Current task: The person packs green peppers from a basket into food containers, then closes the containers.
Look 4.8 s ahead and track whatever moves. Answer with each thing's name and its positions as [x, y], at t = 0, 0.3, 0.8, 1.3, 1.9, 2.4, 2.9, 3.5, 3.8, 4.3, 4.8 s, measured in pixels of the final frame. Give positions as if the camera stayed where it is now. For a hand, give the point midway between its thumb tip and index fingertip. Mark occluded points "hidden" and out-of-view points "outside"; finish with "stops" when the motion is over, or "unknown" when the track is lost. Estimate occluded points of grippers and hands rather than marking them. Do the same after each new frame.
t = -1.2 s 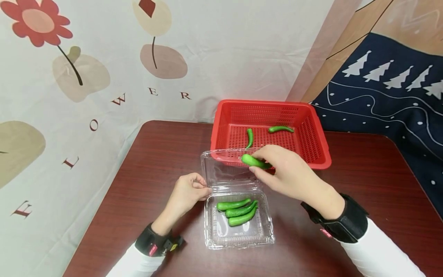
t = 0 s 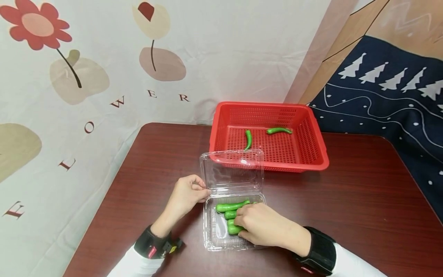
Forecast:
green pepper: [280, 130] [280, 130] [280, 130] [280, 130] [280, 130] [280, 130] [280, 130] [280, 130] [280, 130] [269, 130] [270, 130]
right hand: [242, 235] [243, 236] [243, 237] [243, 236] [241, 225] [242, 178] [252, 126] [259, 108] [261, 113] [271, 128] [277, 134]

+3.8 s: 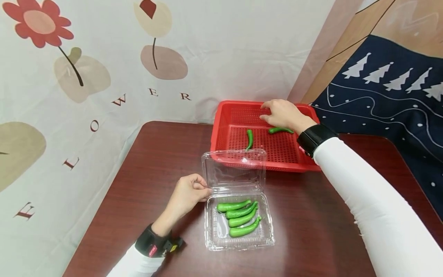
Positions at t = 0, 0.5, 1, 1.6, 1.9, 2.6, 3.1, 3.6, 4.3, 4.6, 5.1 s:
green pepper: [280, 129] [272, 131] [273, 131] [273, 129] [271, 125] [269, 120] [272, 123] [273, 135] [257, 170] [249, 184] [235, 204]
right hand: [263, 112] [273, 127] [279, 134] [278, 133] [274, 129] [273, 123] [275, 126] [274, 138] [257, 176] [249, 189] [238, 207]

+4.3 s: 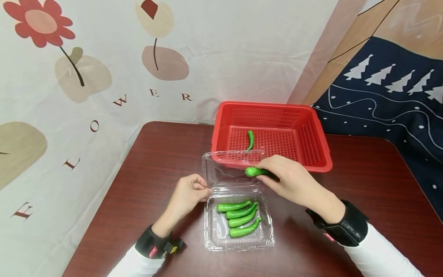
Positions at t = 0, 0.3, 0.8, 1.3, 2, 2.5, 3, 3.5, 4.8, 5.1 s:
green pepper: [259, 172] [250, 185] [237, 205] [234, 209] [233, 210] [234, 209] [242, 208] stops
right hand: [258, 178] [251, 190] [239, 208] [239, 212] [239, 214] [237, 211] [239, 191] [251, 158] [249, 109] [250, 126]

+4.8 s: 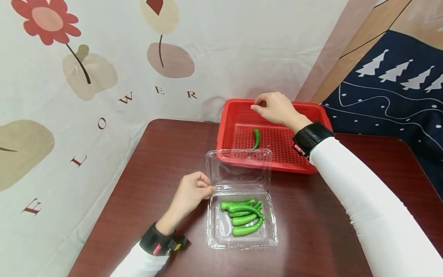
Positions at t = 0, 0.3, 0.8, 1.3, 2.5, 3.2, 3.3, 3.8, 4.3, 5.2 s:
green pepper: [258, 138] [258, 138] [256, 138] [255, 130] [277, 102] [277, 118] [275, 123] [264, 154] [246, 197] [242, 223]
right hand: [255, 107] [256, 124] [259, 138] [259, 133] [279, 104] [281, 121] [280, 125] [268, 156] [250, 198] [248, 225]

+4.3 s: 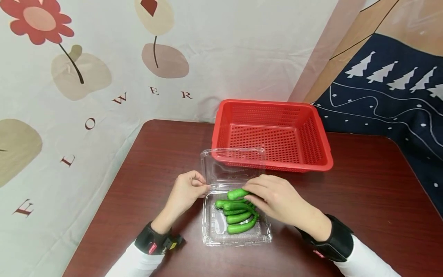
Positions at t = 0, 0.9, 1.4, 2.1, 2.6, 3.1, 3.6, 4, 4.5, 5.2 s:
green pepper: [241, 193] [238, 220] [238, 221] [254, 220] stops
clear plastic clamshell container: [235, 200] [235, 200] [235, 200] [235, 200] [241, 200] [247, 200] [250, 199] [250, 198] [250, 197] [252, 203]
left hand: [208, 188] [208, 188] [208, 188] [211, 188] [214, 188] [220, 186] [224, 185] stops
right hand: [245, 196] [244, 223] [244, 221] [255, 196] [274, 168] [286, 156] [285, 156] [285, 158] [287, 164] [293, 183]

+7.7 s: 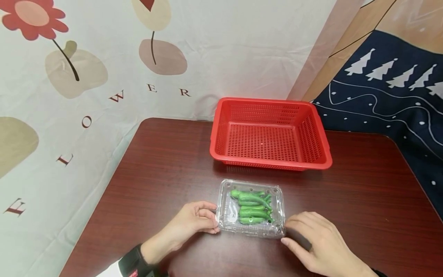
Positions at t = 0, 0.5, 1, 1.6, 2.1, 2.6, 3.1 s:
right hand: [285, 236] [290, 226] [285, 236] stops

